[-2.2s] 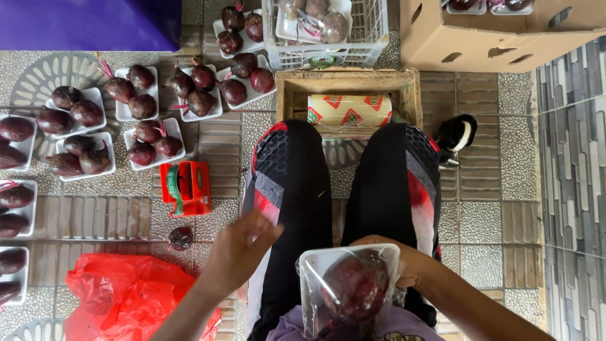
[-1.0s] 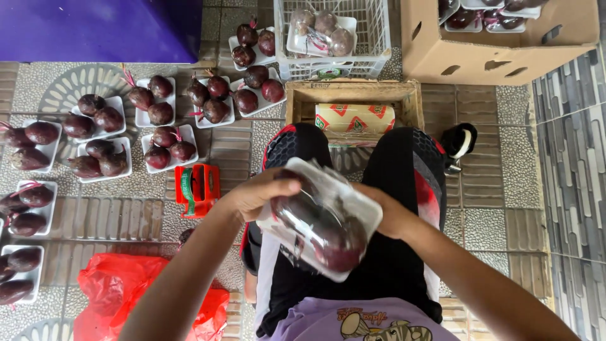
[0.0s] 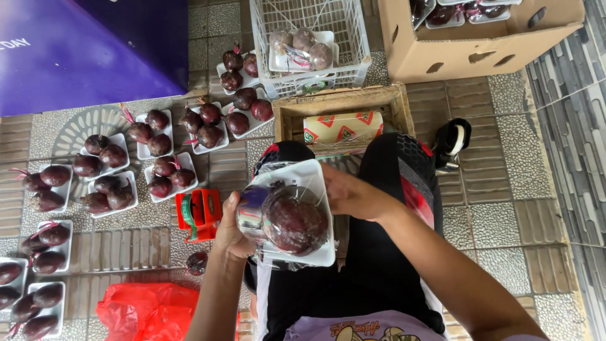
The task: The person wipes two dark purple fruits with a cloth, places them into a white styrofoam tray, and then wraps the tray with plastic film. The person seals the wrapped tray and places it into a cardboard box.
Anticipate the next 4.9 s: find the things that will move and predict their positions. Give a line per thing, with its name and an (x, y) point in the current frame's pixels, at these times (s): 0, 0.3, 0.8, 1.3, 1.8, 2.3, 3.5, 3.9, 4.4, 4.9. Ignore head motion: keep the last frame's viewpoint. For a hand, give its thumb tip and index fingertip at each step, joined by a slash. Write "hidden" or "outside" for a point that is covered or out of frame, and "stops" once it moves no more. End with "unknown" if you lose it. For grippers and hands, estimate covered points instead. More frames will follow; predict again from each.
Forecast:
plastic-wrapped white tray with two dark purple fruits: (289, 215) (288, 214) (299, 218) (317, 214) (338, 228) (340, 238) (347, 273) (338, 293) (345, 304) (351, 303)
left hand: (237, 188)/(277, 193) (237, 187)/(277, 190) (248, 196)/(283, 197) (278, 204)/(291, 192) (270, 200)/(320, 202) (290, 201)/(324, 201) (340, 206)/(328, 205) (345, 242)/(337, 247) (351, 283)/(358, 286) (352, 278)/(360, 274)
right hand: (321, 207)/(301, 170) (321, 194)/(300, 182) (335, 192)/(335, 193) (381, 163)/(360, 153) (386, 179)/(357, 194) (382, 184)/(353, 203) (390, 226)/(348, 242) (381, 242)/(342, 256) (380, 250)/(366, 273) (389, 254)/(356, 266)

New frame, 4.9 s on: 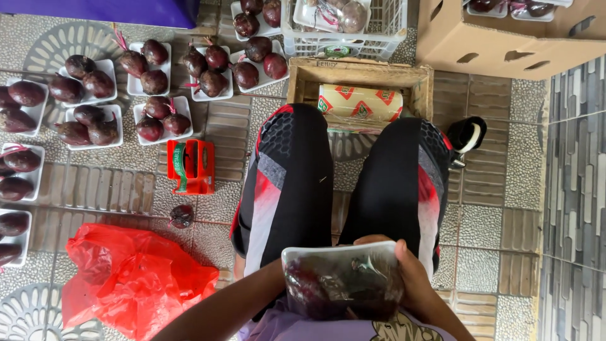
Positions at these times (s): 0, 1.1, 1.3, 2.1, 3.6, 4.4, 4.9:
plastic-wrapped white tray with two dark purple fruits: (342, 281) (358, 142) (370, 155) (351, 238) (352, 284) (355, 288) (358, 289)
left hand: (343, 257)/(351, 254) (309, 146)/(333, 146) (328, 168)/(353, 152) (385, 222)/(367, 225) (367, 242)/(361, 248) (362, 264)/(367, 264) (327, 251)/(324, 252)
right hand: (399, 241)/(358, 247) (439, 188)/(391, 150) (444, 174)/(400, 146) (414, 200)/(365, 210) (418, 253)/(373, 255) (410, 253)/(360, 256) (424, 254)/(369, 258)

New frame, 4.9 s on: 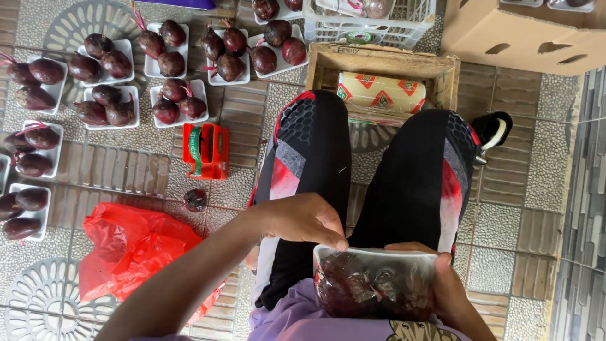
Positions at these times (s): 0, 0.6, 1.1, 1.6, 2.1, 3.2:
plastic-wrapped white tray with two dark purple fruits: (375, 283) (373, 284) (374, 289) (373, 290) (382, 296) (402, 141)
left hand: (345, 244)/(340, 245) (343, 220)/(331, 227) (337, 274)/(337, 274) (335, 279)/(339, 272) (348, 253)/(368, 256) (365, 157)/(366, 131)
right hand: (446, 252)/(385, 253) (448, 261)/(387, 256) (452, 263)/(388, 261) (444, 256)/(377, 258) (451, 264)/(375, 266) (467, 143)/(420, 125)

